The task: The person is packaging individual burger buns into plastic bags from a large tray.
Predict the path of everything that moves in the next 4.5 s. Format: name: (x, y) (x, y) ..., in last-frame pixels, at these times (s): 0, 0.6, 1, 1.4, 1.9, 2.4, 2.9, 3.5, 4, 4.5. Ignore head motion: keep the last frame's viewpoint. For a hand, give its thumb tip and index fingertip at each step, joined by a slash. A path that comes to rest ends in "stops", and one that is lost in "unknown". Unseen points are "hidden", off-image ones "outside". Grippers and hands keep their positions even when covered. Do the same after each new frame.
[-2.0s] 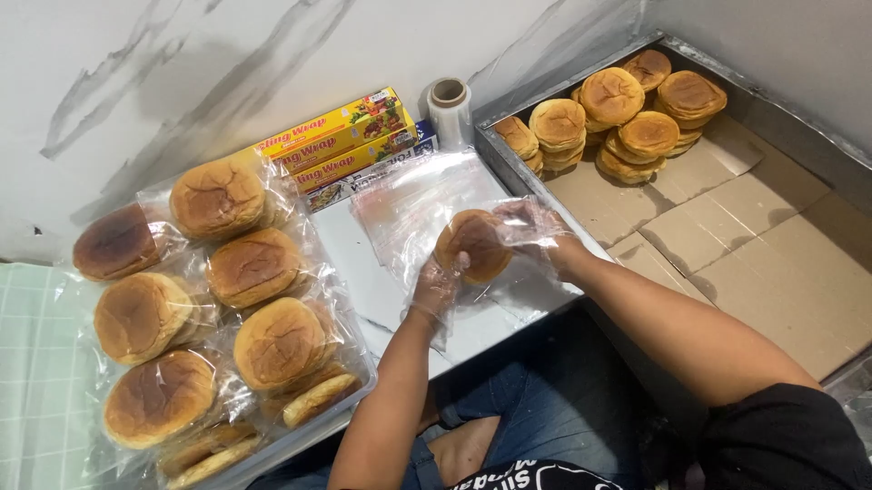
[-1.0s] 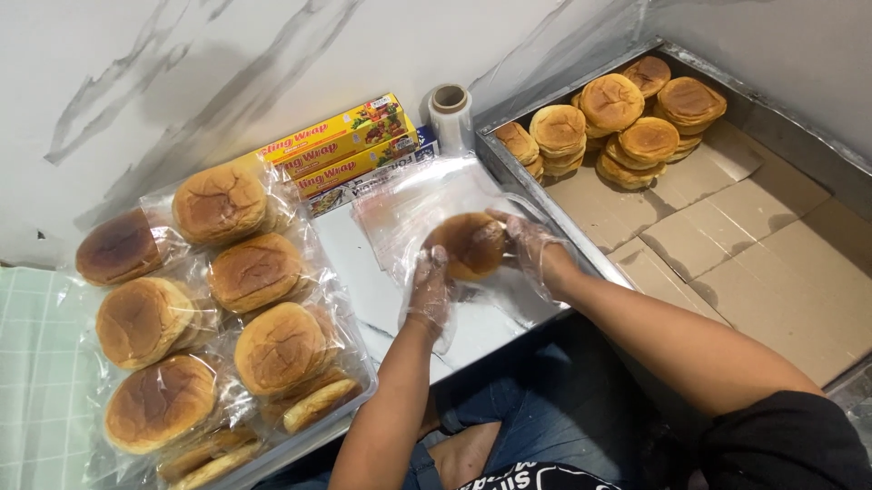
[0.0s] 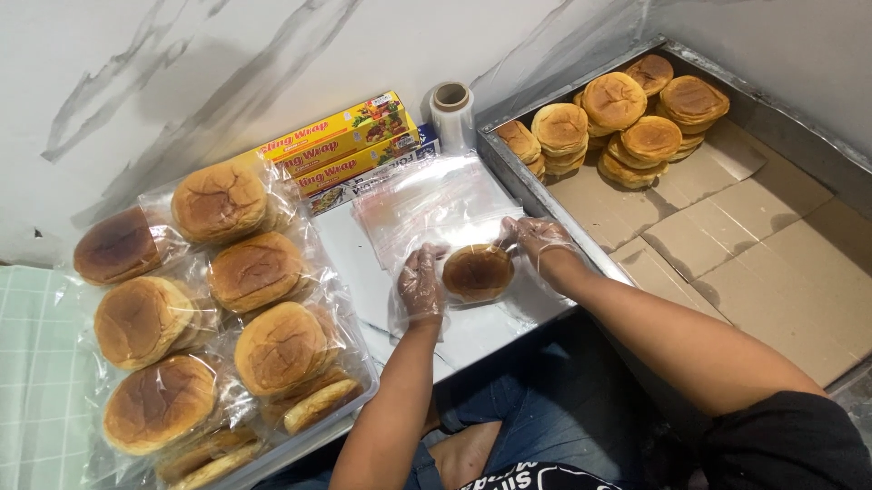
dark-topped bun in clear bag: (478, 271) (473, 278) (469, 286) (458, 286) (468, 287) (488, 291) (487, 286) (480, 267) (450, 254) (461, 256)
left hand: (425, 246)/(443, 253) (421, 266)/(423, 292) (420, 268)/(424, 295) (421, 271)/(423, 299) (421, 262)/(423, 258) (438, 262)/(434, 222) (443, 255)/(441, 260) (474, 249)/(460, 241) (432, 225)/(420, 230) (436, 238)/(430, 235)
right hand: (494, 219)/(499, 229) (488, 249)/(496, 255) (502, 246)/(502, 225) (463, 306)/(456, 267) (477, 309)/(464, 275) (499, 291)/(483, 264) (494, 288)/(482, 263) (490, 254)/(485, 245) (498, 243)/(496, 207) (507, 237)/(499, 231)

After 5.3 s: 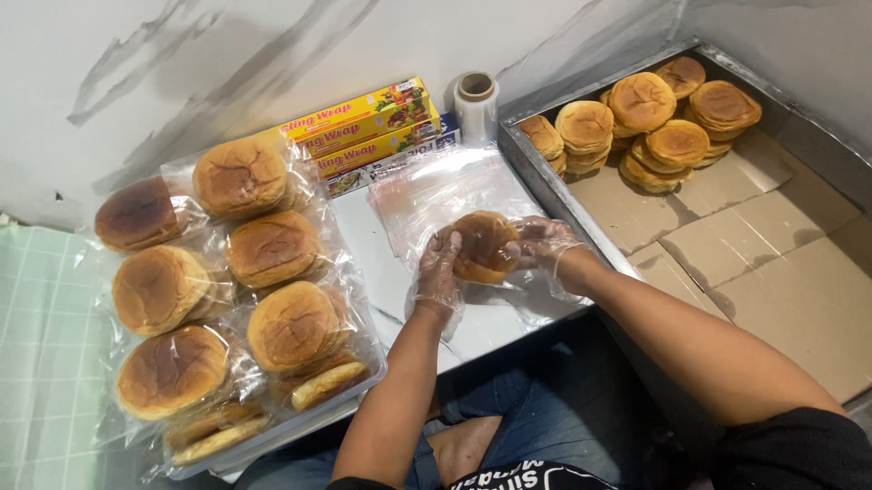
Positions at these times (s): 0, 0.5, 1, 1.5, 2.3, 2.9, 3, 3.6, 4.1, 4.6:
dark-topped bun in clear bag: (484, 246) (492, 241) (373, 260) (281, 248) (292, 249) (278, 253) (278, 253) (278, 238) stops
left hand: (457, 232)/(451, 227) (463, 259)/(463, 221) (343, 277)/(338, 260) (270, 263)/(280, 263) (256, 312)/(259, 295) (330, 323)/(243, 285) (365, 273)/(284, 237) (312, 261)/(254, 230) (526, 299)/(496, 249) (496, 281)/(483, 265)
right hand: (504, 247)/(506, 221) (515, 237)/(514, 224) (559, 208)/(519, 216) (551, 218)/(517, 217) (549, 221)/(517, 220) (540, 224)/(510, 222) (539, 224)/(510, 221) (538, 221)/(509, 218) (537, 213)/(521, 207) (541, 204)/(529, 198)

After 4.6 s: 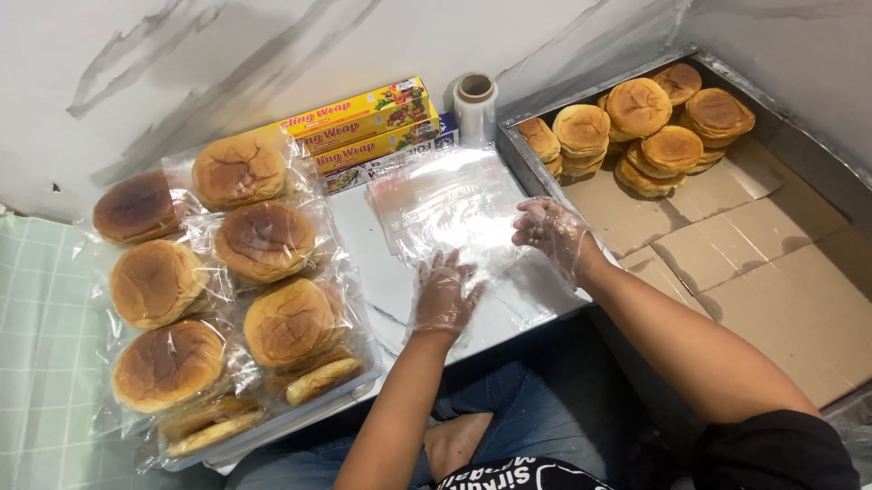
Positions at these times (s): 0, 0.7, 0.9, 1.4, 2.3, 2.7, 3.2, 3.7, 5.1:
clear plastic bag: (463, 229) (475, 237) (474, 237) (477, 245) (481, 248) (486, 250) (482, 249) (479, 256) (486, 235)
left hand: (487, 285)/(474, 268) (487, 288)/(470, 263) (471, 274)/(466, 275) (484, 272)/(471, 272) (456, 261)/(452, 252) (433, 255)/(438, 251) (464, 269)/(461, 256) (458, 260)/(427, 236) (496, 277)/(499, 254)
right hand: (532, 210)/(521, 203) (542, 200)/(536, 196) (540, 200)/(535, 199) (525, 208)/(499, 217) (506, 249)/(511, 215) (536, 219)/(563, 161) (509, 245)/(508, 230) (518, 232)/(524, 195) (526, 236)/(538, 227)

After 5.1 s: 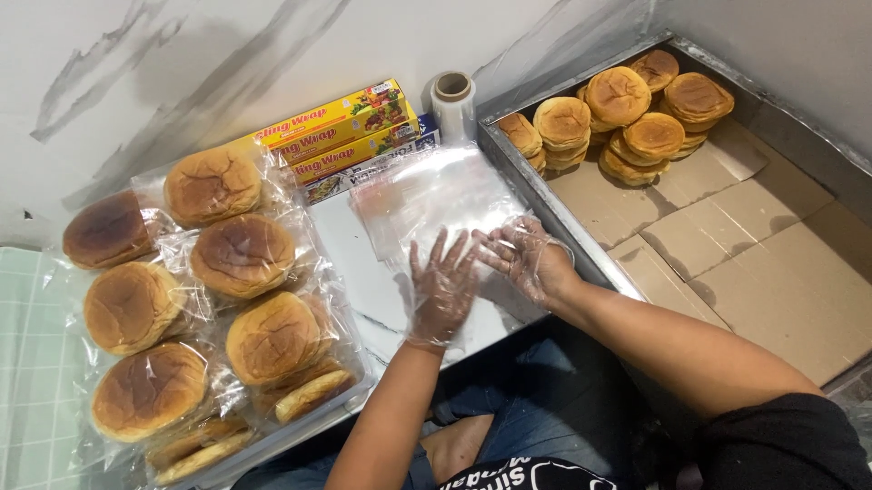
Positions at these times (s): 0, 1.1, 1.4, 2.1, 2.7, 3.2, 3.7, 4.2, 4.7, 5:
golden burger bun: (653, 133) (653, 133) (653, 133) (653, 133) (653, 133) (653, 133) (653, 133) (649, 132) (662, 124) (531, 156)
left hand: (480, 273)/(482, 250) (480, 290)/(485, 270) (491, 300)/(500, 276) (525, 310)/(525, 274) (500, 287)/(508, 239) (427, 257)/(420, 223) (438, 250)/(432, 216) (441, 249)/(446, 222) (438, 254)/(443, 224) (432, 255)/(433, 224)
right hand: (507, 229)/(519, 220) (472, 280)/(473, 269) (472, 287)/(453, 260) (473, 291)/(454, 250) (483, 258)/(465, 242) (562, 186)/(548, 172) (688, 144)/(690, 144) (643, 146)/(657, 132) (674, 128)/(687, 132) (563, 156)/(576, 156)

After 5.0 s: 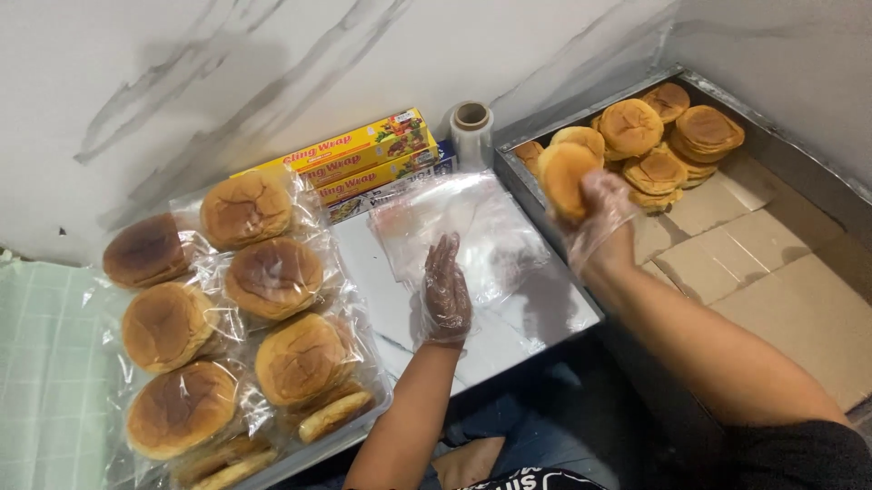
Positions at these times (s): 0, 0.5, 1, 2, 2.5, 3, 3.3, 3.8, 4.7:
golden burger bun: (570, 180) (491, 259) (484, 262) (478, 254) (489, 262) (500, 271) (498, 245) (484, 261) (473, 253)
left hand: (455, 270)/(457, 240) (450, 271)/(453, 245) (468, 282)/(474, 251) (520, 316)/(533, 289) (429, 262)/(416, 239) (453, 253)/(456, 240) (453, 255)/(453, 242) (477, 268)/(462, 252) (459, 257)/(437, 249)
right hand: (586, 178)/(599, 178) (498, 261)/(501, 245) (491, 273)/(483, 232) (496, 274)/(503, 219) (509, 245)/(499, 206) (501, 260)/(493, 233) (511, 238)/(505, 212) (505, 251)/(500, 230) (521, 219)/(503, 215)

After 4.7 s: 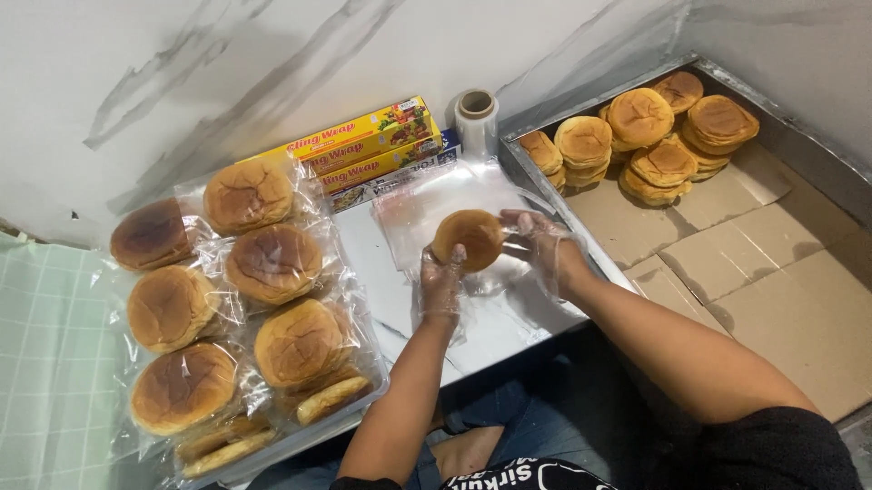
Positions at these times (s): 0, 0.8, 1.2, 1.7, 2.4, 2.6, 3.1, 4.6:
golden burger bun: (469, 240) (488, 259) (476, 252) (479, 251) (480, 274) (471, 271) (480, 242) (492, 258)
clear plastic bag: (477, 245) (487, 256) (478, 252) (481, 251) (478, 259) (472, 262) (483, 254) (485, 267)
left hand: (461, 246)/(440, 238) (436, 249)/(443, 249) (428, 251)/(430, 247) (456, 248)/(442, 260) (443, 265)/(434, 259) (443, 267)/(433, 260) (456, 254)/(398, 238) (506, 264)/(491, 260)
right hand: (523, 208)/(506, 204) (515, 216)/(507, 226) (510, 214)/(513, 218) (515, 219)/(511, 225) (518, 263)/(498, 234) (494, 263)/(474, 251) (475, 268)/(477, 230) (537, 196)/(516, 209)

